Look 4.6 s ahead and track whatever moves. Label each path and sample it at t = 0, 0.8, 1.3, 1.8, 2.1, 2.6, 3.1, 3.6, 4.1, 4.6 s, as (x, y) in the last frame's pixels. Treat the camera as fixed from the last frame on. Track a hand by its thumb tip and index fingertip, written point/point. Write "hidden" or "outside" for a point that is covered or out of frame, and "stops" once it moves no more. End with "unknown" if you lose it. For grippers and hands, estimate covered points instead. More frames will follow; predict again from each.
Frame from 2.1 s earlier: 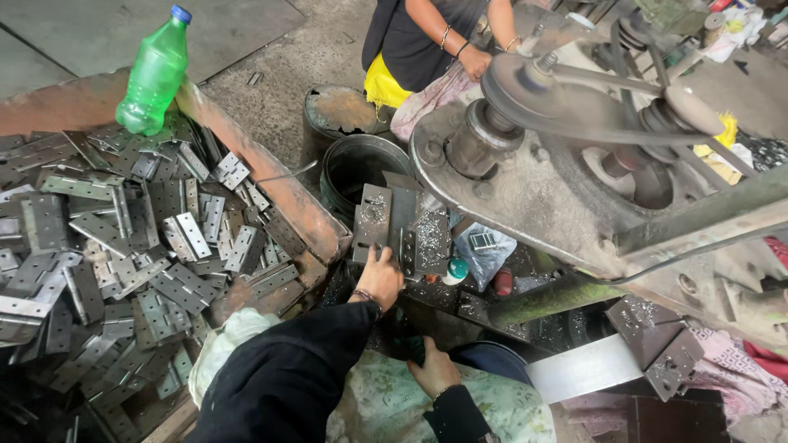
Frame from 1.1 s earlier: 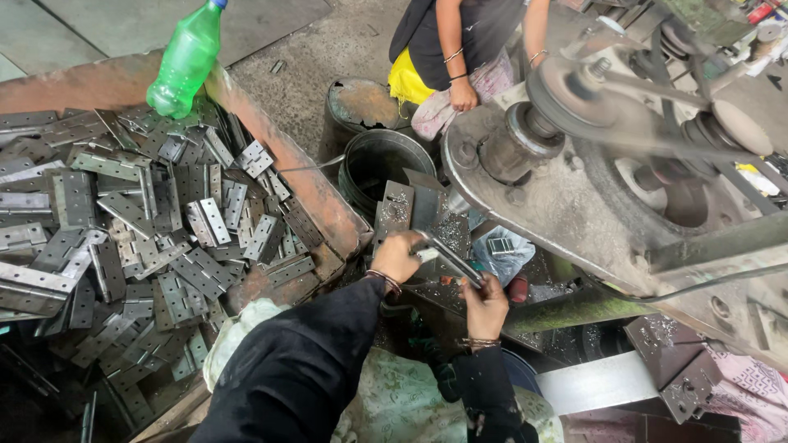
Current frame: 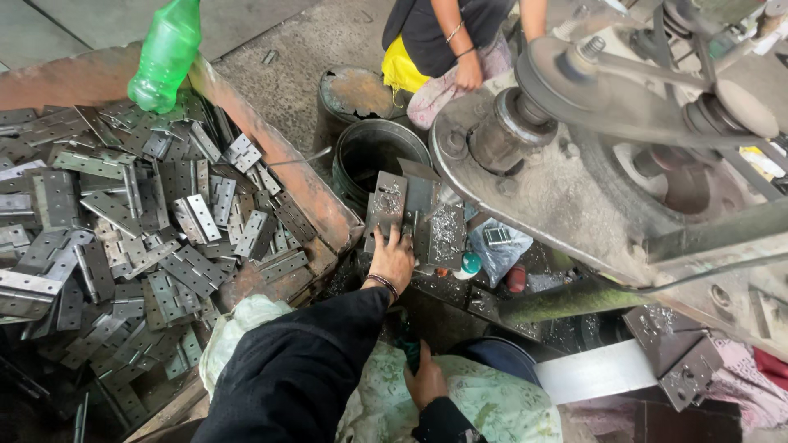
steel butt hinge: (415, 236) (417, 230) (412, 222) (416, 218) (415, 211) (416, 208) (412, 208) (331, 235) (253, 262) (177, 288)
steel butt hinge: hidden hidden hidden hidden hidden hidden hidden hidden (197, 257) (287, 214)
drill press lever with green grip: (411, 352) (420, 358) (416, 354) (413, 356) (427, 352) (419, 354) (417, 352) (429, 327) (432, 329) (417, 339)
left hand: (409, 263)/(406, 249) (411, 255)/(408, 244) (410, 254)/(407, 245) (414, 257)/(411, 248) (411, 248)/(410, 239) (416, 251)/(411, 241) (417, 246)/(414, 229) (266, 230)/(251, 224) (200, 260)/(194, 252) (280, 231)/(295, 205)
right hand: (404, 370)/(424, 341) (413, 369)/(432, 338) (408, 370)/(428, 343) (404, 363)/(425, 337) (420, 368)/(438, 342) (413, 362)/(433, 336) (407, 361)/(430, 337) (427, 344)/(442, 317) (427, 348)/(442, 324) (412, 353)/(427, 328)

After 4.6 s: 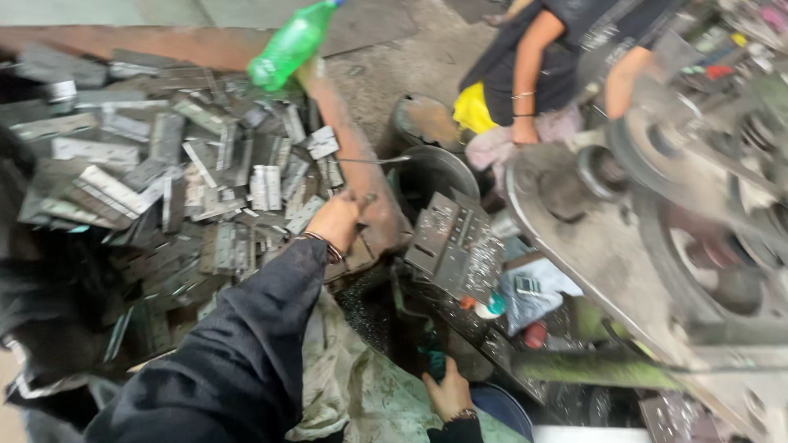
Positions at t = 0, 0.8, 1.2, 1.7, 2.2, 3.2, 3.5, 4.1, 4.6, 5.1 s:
steel butt hinge: (359, 207) (460, 236) (464, 233) (465, 232) (465, 227) (464, 232) (465, 234) (465, 240) (452, 275) (483, 294)
drill press lever with green grip: (435, 363) (436, 364) (437, 362) (426, 368) (435, 366) (421, 364) (432, 369) (434, 366) (435, 367) (445, 387)
left hand: (348, 220)/(369, 201) (441, 291)/(439, 276) (445, 288)/(438, 277) (446, 283)/(442, 272) (445, 278)/(444, 267) (451, 265)/(448, 253) (450, 263)/(452, 247) (451, 268)/(450, 254) (430, 307)/(435, 290) (474, 282)/(477, 276)
right hand: (425, 375)/(444, 356) (423, 373)/(442, 359) (424, 373)/(446, 359) (414, 380)/(438, 365) (422, 382)/(445, 366) (412, 378)/(437, 362) (422, 380)/(443, 364) (423, 378)/(442, 362) (424, 376)/(443, 361) (487, 320)/(496, 311)

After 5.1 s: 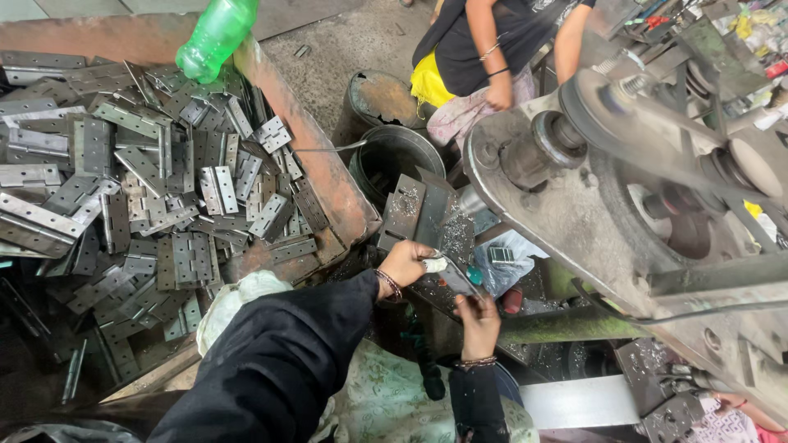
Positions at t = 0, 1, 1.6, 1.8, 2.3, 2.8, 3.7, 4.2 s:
steel butt hinge: (454, 273) (426, 247) (427, 236) (429, 232) (427, 228) (430, 224) (432, 219) (428, 212)
drill press lever with green grip: (428, 369) (416, 350) (406, 354) (409, 348) (405, 357) (415, 353) (404, 356) (409, 352)
left hand: (444, 264)/(447, 257) (421, 271)/(417, 261) (421, 264)/(417, 255) (418, 266)/(416, 256) (417, 252)/(414, 245) (418, 252)/(419, 240) (418, 257)/(417, 241) (421, 249)/(416, 235)
right hand: (462, 298)/(471, 287) (409, 363)/(430, 329) (398, 368)/(422, 339) (401, 366)/(424, 341) (396, 363)/(419, 340) (407, 361)/(426, 337) (395, 364)/(417, 345) (400, 360)/(422, 337)

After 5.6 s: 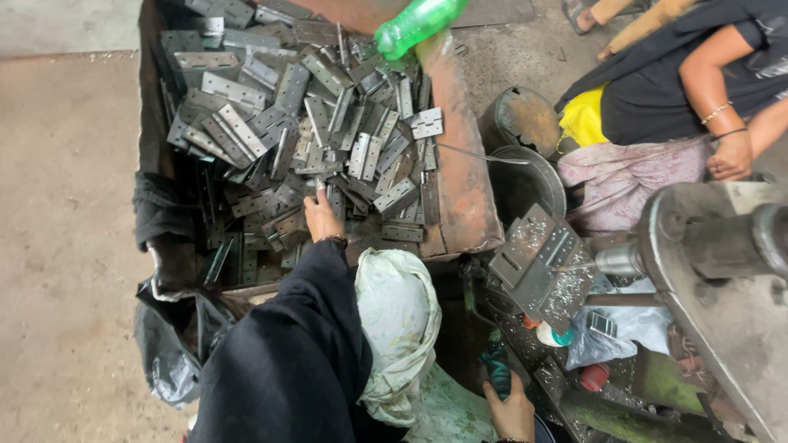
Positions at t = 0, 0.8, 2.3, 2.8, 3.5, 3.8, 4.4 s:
steel butt hinge: (320, 190) (535, 275) (563, 252) (564, 254) (560, 256) (561, 254) (532, 288)
drill press lever with green grip: (497, 369) (499, 381) (483, 378) (476, 381) (485, 376) (468, 374) (488, 380)
left hand: (331, 215)/(319, 187) (521, 297)/(536, 278) (526, 293)/(525, 283) (527, 289)/(529, 278) (528, 285)/(538, 268) (533, 278)/(539, 263) (501, 314)/(503, 304)
right hand: (487, 384)/(510, 371) (481, 385)/(509, 373) (469, 388)/(494, 376) (463, 384)/(495, 375) (471, 383)/(496, 373) (455, 376)/(481, 370) (473, 383)/(499, 373)

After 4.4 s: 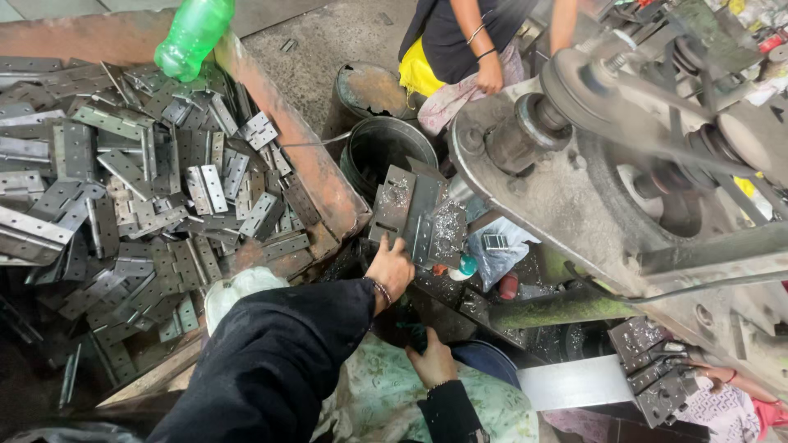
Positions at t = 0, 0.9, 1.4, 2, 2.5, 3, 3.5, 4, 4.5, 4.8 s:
steel butt hinge: (416, 240) (453, 247) (422, 245) (421, 228) (422, 226) (420, 213) (425, 213) (425, 206) (425, 199) (426, 194)
drill press lever with green grip: (417, 337) (431, 353) (425, 343) (418, 331) (412, 342) (408, 340) (406, 342) (419, 336) (417, 331) (406, 338)
left hand: (401, 276)/(401, 265) (425, 244)/(432, 227) (411, 264)/(410, 249) (416, 256)/(411, 244) (414, 247)/(412, 235) (416, 243)/(413, 231) (421, 243)/(419, 227) (416, 250)/(413, 231) (419, 241)/(415, 222) (422, 237)/(417, 220)
right hand: (408, 347)/(428, 325) (464, 269)/(475, 257) (417, 291)/(427, 266) (413, 349)/(433, 320) (405, 351)/(426, 323) (400, 352)/(421, 328) (401, 353)/(421, 329) (412, 346)/(432, 323) (409, 345)/(428, 324) (399, 349)/(422, 329)

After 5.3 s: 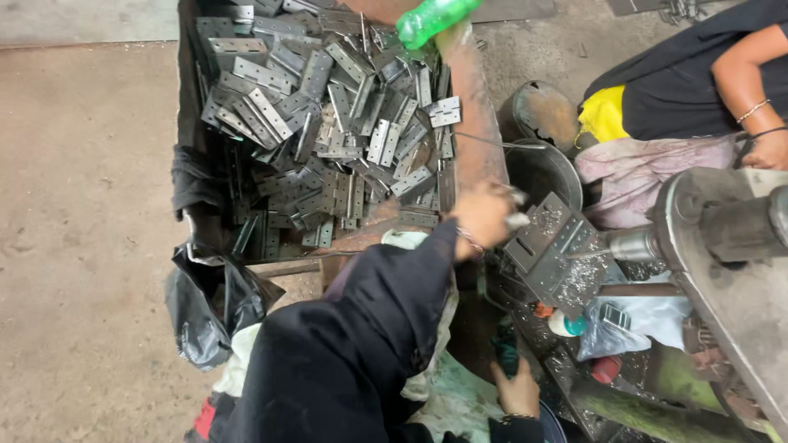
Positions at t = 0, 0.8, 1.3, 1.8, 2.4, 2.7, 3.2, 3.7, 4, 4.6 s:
steel butt hinge: hidden (325, 180) (317, 180) (500, 203) (538, 258) (569, 255) stops
drill press lever with green grip: (506, 352) (500, 355) (495, 361) (501, 365) (474, 352) (498, 365) (492, 367) (484, 367) (472, 365) (474, 367)
left hand: (505, 228)/(511, 208) (334, 196)/(332, 178) (336, 194)/(312, 168) (501, 213)/(506, 200) (502, 299)/(516, 288) (532, 304)/(539, 286) (534, 288)/(534, 276) (536, 286)/(531, 275) (535, 277)/(538, 267) (548, 268)/(542, 258)
right hand: (491, 369)/(512, 365) (488, 364)/(513, 358) (483, 370)/(506, 362) (490, 374)/(514, 366) (462, 367)/(485, 357) (485, 372)/(509, 365) (478, 376)/(498, 380) (472, 377)/(497, 369) (462, 370)/(490, 361) (465, 369)/(492, 362)

